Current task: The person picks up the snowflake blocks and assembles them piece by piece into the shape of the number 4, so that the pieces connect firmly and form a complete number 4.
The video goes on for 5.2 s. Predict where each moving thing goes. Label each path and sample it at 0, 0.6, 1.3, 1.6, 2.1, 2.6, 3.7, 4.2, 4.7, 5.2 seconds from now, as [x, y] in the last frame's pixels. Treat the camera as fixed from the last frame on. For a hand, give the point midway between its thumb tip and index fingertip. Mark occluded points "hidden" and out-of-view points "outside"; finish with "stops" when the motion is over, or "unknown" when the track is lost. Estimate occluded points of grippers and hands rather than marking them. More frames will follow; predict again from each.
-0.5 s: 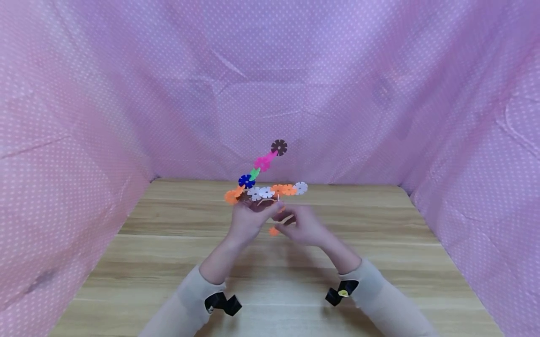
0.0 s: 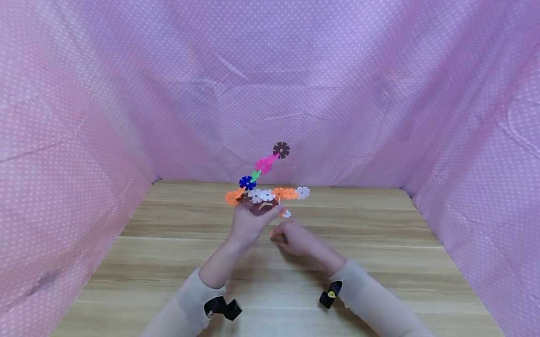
orange snowflake block: [274, 233] [286, 241] [313, 193] [307, 182] [285, 188] [284, 189] [282, 190] [283, 194] [286, 193] [277, 184]
right hand: [271, 243] [281, 247] [309, 194] [306, 180] [286, 186] [283, 190] [281, 199] [281, 205] [284, 204] [303, 189]

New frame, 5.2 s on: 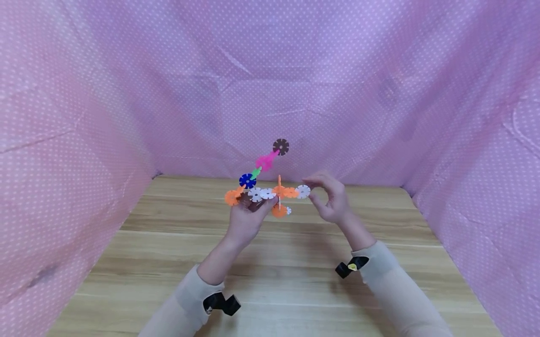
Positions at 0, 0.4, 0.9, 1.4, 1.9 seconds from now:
multicolored snowflake block assembly: [259, 195] [259, 191] [259, 193] [256, 195] [248, 192]
white snowflake block: [289, 211] [289, 211] [288, 212] [293, 219] [302, 189]
right hand: [305, 187] [286, 202] [282, 216] [291, 221] [304, 190]

